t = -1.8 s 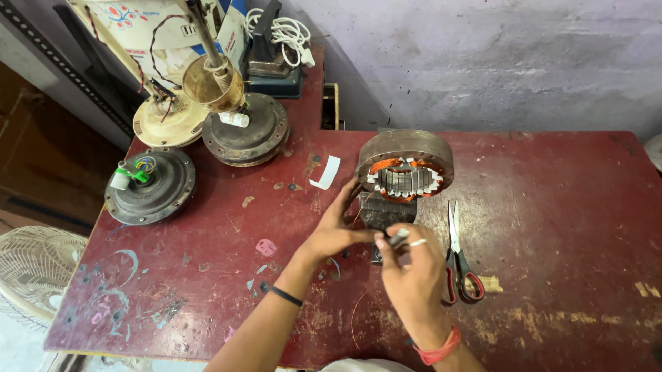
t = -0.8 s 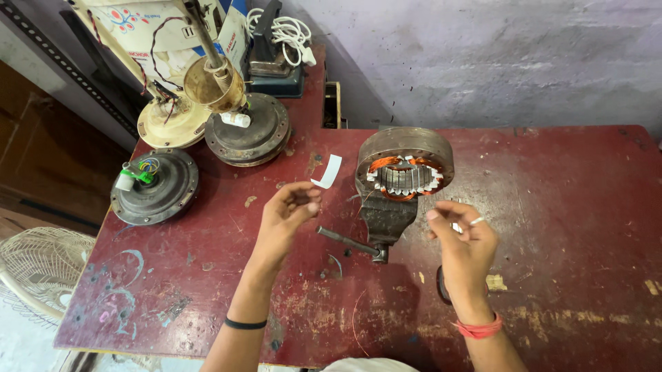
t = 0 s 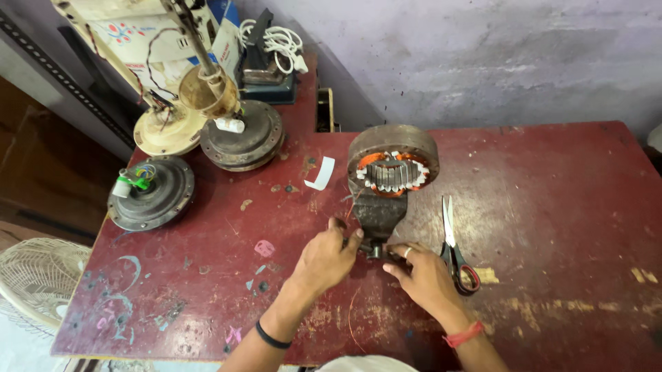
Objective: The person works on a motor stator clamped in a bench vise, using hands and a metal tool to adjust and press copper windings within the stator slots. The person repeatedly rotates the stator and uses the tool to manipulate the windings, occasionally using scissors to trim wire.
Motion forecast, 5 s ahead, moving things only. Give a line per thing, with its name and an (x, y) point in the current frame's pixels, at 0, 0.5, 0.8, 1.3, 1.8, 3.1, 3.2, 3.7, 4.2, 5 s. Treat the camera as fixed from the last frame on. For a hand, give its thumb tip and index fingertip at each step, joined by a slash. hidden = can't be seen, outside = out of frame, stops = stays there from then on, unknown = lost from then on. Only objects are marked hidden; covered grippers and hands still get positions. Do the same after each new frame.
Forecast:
steel vise handle bar: (369, 249) (361, 248) (362, 251) (380, 250) (391, 253) (337, 239) (352, 244) (361, 250) stops
red and black scissors: (453, 252) (453, 252) (453, 252) (453, 252) (418, 220) (434, 243) stops
thin copper wire lead: (350, 308) (350, 308) (350, 308) (350, 308) (350, 308) (350, 308) (350, 308) (351, 294) (348, 297) (355, 289)
left hand: (359, 233)/(340, 229) (359, 260)/(342, 224) (338, 254)/(338, 242) (350, 255)/(349, 245) (352, 252)/(354, 249) (338, 259)/(342, 242) (339, 263)/(340, 236) (350, 188)/(347, 147) (342, 208)/(346, 156) (352, 212)/(354, 171)
right hand: (386, 265)/(391, 248) (398, 262)/(392, 250) (393, 265)/(392, 253) (404, 261)/(407, 250) (418, 261)/(420, 254) (332, 249)/(330, 231) (372, 219)/(373, 212) (435, 171)/(432, 146) (408, 144)/(413, 122) (406, 142)/(409, 117)

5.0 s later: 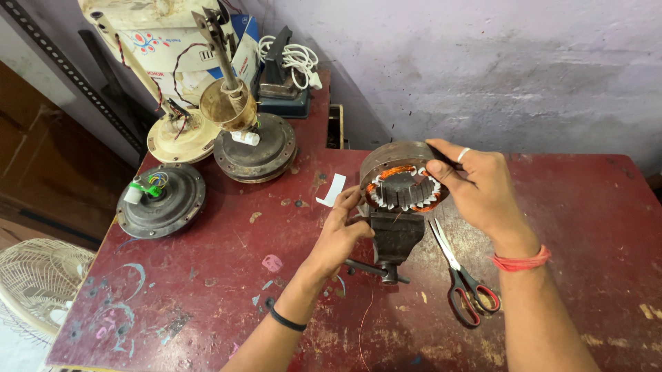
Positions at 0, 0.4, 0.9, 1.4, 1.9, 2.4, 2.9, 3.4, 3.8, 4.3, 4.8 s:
steel vise handle bar: (374, 271) (374, 271) (374, 271) (374, 271) (374, 271) (381, 271) (358, 267) (387, 278) (385, 276) (338, 262) (334, 259)
thin copper wire lead: (368, 308) (372, 304) (373, 298) (373, 290) (399, 234) stops
left hand: (368, 230)/(370, 188) (364, 226)/(366, 191) (408, 189)/(407, 146) (415, 175)/(413, 148) (415, 172)/(413, 151) (414, 173)/(411, 149) (414, 175)/(413, 151) (414, 176)/(412, 151) (415, 178)/(412, 153) stops
right hand: (428, 164)/(431, 140) (418, 170)/(419, 145) (416, 170)/(417, 145) (420, 161)/(423, 138) (414, 256)/(420, 246) (419, 286)/(417, 277) (359, 290)/(366, 268) (356, 269)/(358, 259) (353, 266)/(355, 257) (342, 268)/(338, 262) (337, 266)/(334, 256)

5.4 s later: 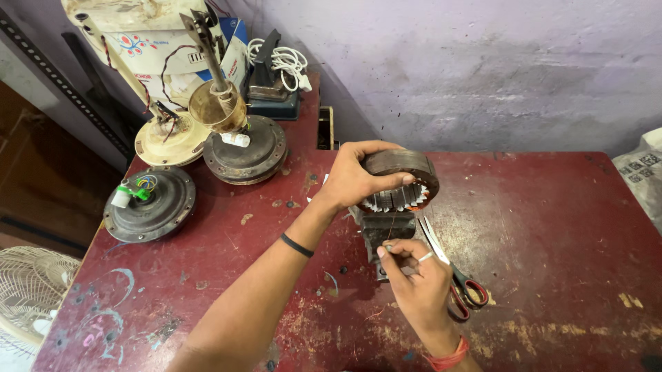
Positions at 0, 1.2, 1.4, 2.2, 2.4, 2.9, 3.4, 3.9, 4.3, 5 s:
steel vise handle bar: (385, 258) (405, 268) (407, 275) (375, 272) (378, 272) (362, 270) (361, 271) (354, 269) (378, 260) (405, 266)
right hand: (382, 251)/(388, 247) (444, 255)/(444, 238) (436, 270)/(442, 259) (399, 277)/(402, 263) (404, 281)/(407, 263) (399, 280)/(397, 265) (340, 274)/(404, 222) (335, 272)/(382, 224) (369, 259)/(409, 237) (417, 253)/(440, 239)

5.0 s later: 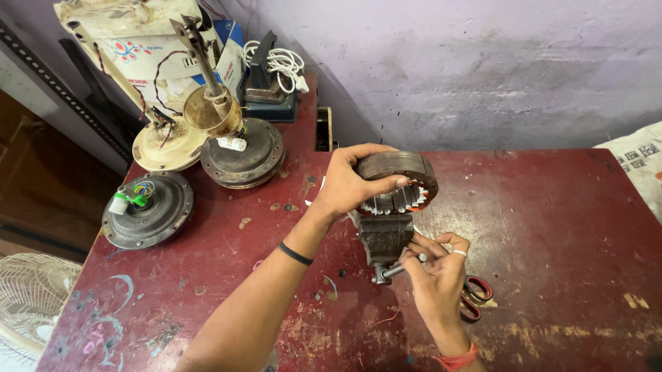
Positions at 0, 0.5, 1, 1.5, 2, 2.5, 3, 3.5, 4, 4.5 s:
steel vise handle bar: (400, 268) (404, 271) (408, 270) (413, 270) (413, 268) (411, 270) (412, 268) (413, 270) (423, 265) (404, 271)
left hand: (402, 183)/(398, 157) (404, 183)/(399, 158) (405, 183)/(401, 156) (405, 183)/(400, 157) (407, 182)/(401, 154) (367, 198)/(339, 156) (382, 255)/(373, 243) (387, 263)/(345, 225) (409, 252)/(351, 207) (397, 254)/(378, 208)
right hand: (413, 255)/(436, 240) (434, 258)/(442, 235) (430, 256)/(439, 247) (414, 280)/(419, 273) (451, 268)/(448, 267) (446, 274)/(441, 267) (382, 305)/(375, 285) (438, 259)/(448, 242) (444, 252)/(434, 241) (419, 268)/(409, 237)

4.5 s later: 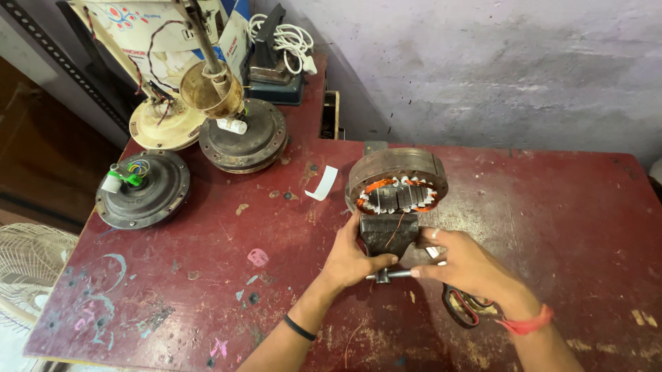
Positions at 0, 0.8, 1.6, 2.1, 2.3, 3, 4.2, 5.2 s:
left hand: (395, 257)/(379, 207) (389, 259)/(384, 217) (400, 230)/(384, 210) (386, 227)/(377, 206) (384, 227)/(377, 205) (385, 229)/(375, 210) (395, 253)/(360, 244) (386, 260)/(378, 202)
right hand: (417, 272)/(409, 238) (423, 280)/(401, 217) (425, 277)/(430, 272) (416, 274)/(424, 270) (414, 275)/(421, 271) (421, 291)/(424, 274) (414, 286)/(424, 272) (406, 289)/(411, 265)

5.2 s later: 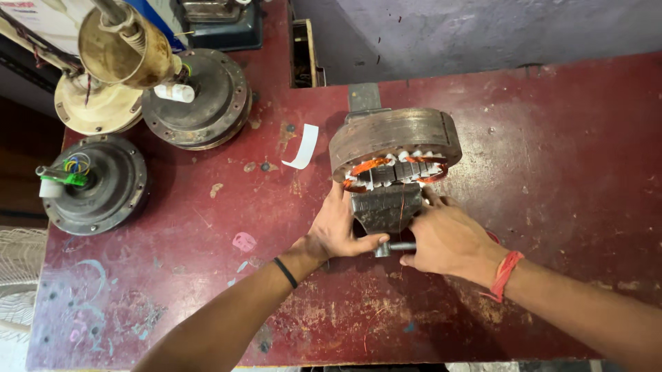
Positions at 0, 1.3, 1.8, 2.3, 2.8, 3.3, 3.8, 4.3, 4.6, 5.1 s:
steel vise handle bar: (404, 246) (371, 345) stops
thin copper wire lead: (401, 211) (388, 202) (395, 204) (405, 211) (399, 212) (400, 197) (404, 228) (408, 250) (407, 266) (424, 203)
left hand: (384, 241)/(371, 177) (361, 112)/(373, 121) (386, 161)/(390, 151) (374, 127)/(385, 125) (364, 203)/(330, 129) (392, 195)/(360, 137) (391, 194)/(362, 143) (391, 194)/(360, 141) (375, 204)/(320, 172) (427, 228)/(419, 188)
right hand: (408, 268)/(413, 241) (382, 213)/(395, 208) (393, 217)/(398, 218) (412, 247)/(410, 246) (402, 225)/(415, 208) (398, 204)/(408, 199) (405, 281)/(405, 278) (415, 316)/(412, 315) (419, 289)/(424, 282) (441, 192)/(446, 176)

